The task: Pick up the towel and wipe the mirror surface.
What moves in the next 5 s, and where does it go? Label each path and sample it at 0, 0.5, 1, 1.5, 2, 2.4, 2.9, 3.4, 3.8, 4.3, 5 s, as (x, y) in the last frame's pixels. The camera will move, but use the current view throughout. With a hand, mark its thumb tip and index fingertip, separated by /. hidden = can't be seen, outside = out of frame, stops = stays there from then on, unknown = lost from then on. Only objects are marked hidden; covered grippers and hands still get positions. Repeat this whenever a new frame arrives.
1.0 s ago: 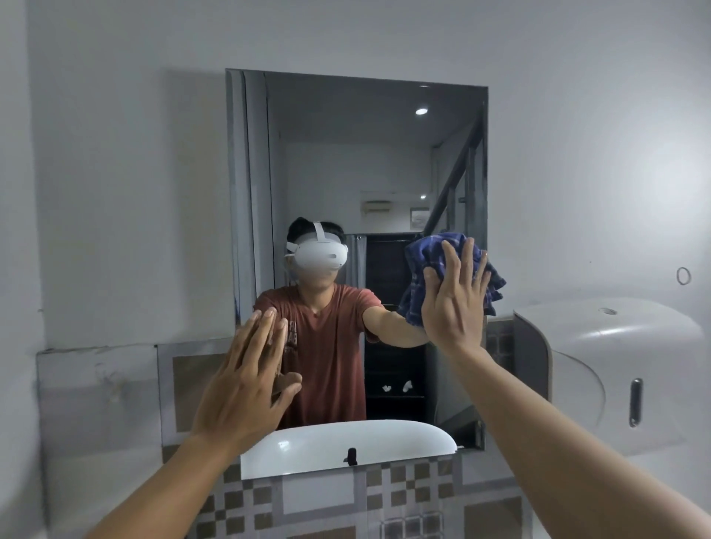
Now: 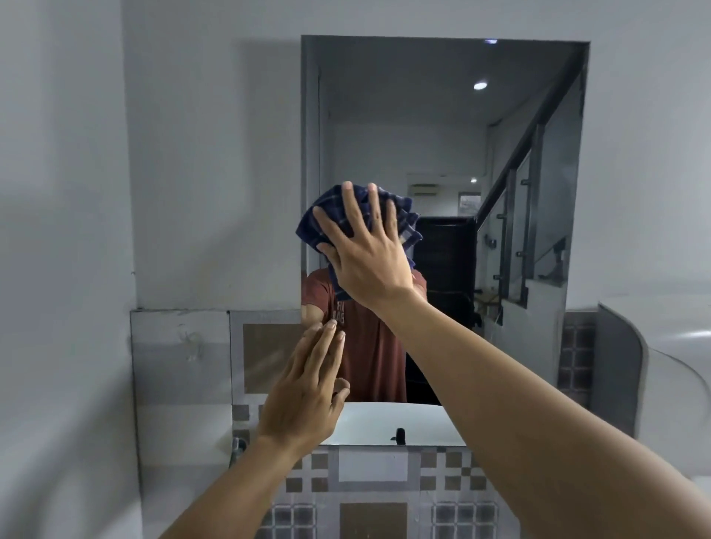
blue plaid towel: (359, 233) (384, 287) (453, 295) (542, 296) (523, 337) (444, 323) (356, 343) (436, 366) (507, 357) (513, 416) (389, 409)
left hand: (344, 384)/(334, 333) (345, 380)/(340, 333) (359, 289)/(361, 245) (370, 287)/(372, 239) (369, 279)/(374, 229) (361, 259)/(363, 213) (349, 252)/(360, 214) (361, 312)/(362, 266) (363, 318)/(362, 270) (354, 309)/(356, 261) (354, 308)/(353, 262)
right hand: (325, 242)/(322, 210) (363, 299)/(345, 268) (426, 300)/(420, 269) (521, 284)/(529, 256) (504, 327)/(518, 303) (409, 319)/(423, 286) (336, 355)/(323, 320) (405, 377)/(403, 341) (478, 357)/(488, 323) (483, 413)/(501, 378) (354, 424)/(358, 385)

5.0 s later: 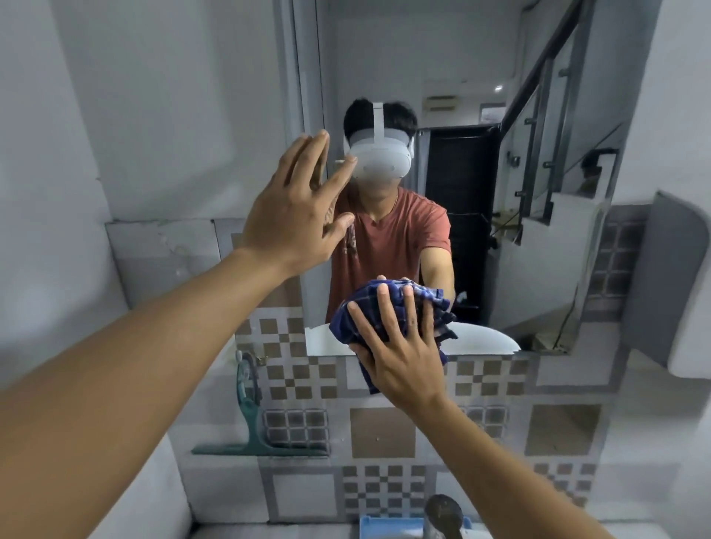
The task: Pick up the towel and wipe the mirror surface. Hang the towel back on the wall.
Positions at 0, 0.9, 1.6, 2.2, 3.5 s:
blue plaid towel: (392, 322) (340, 388) (215, 345) (157, 245) (167, 270)
left hand: (347, 213)/(342, 155) (308, 246)/(311, 208) (181, 294)/(169, 312) (112, 203)/(99, 182) (113, 248)/(133, 215)
right hand: (355, 339)/(359, 300) (335, 382)/(319, 338) (266, 310)/(240, 304) (186, 212)/(161, 198) (163, 248)/(176, 225)

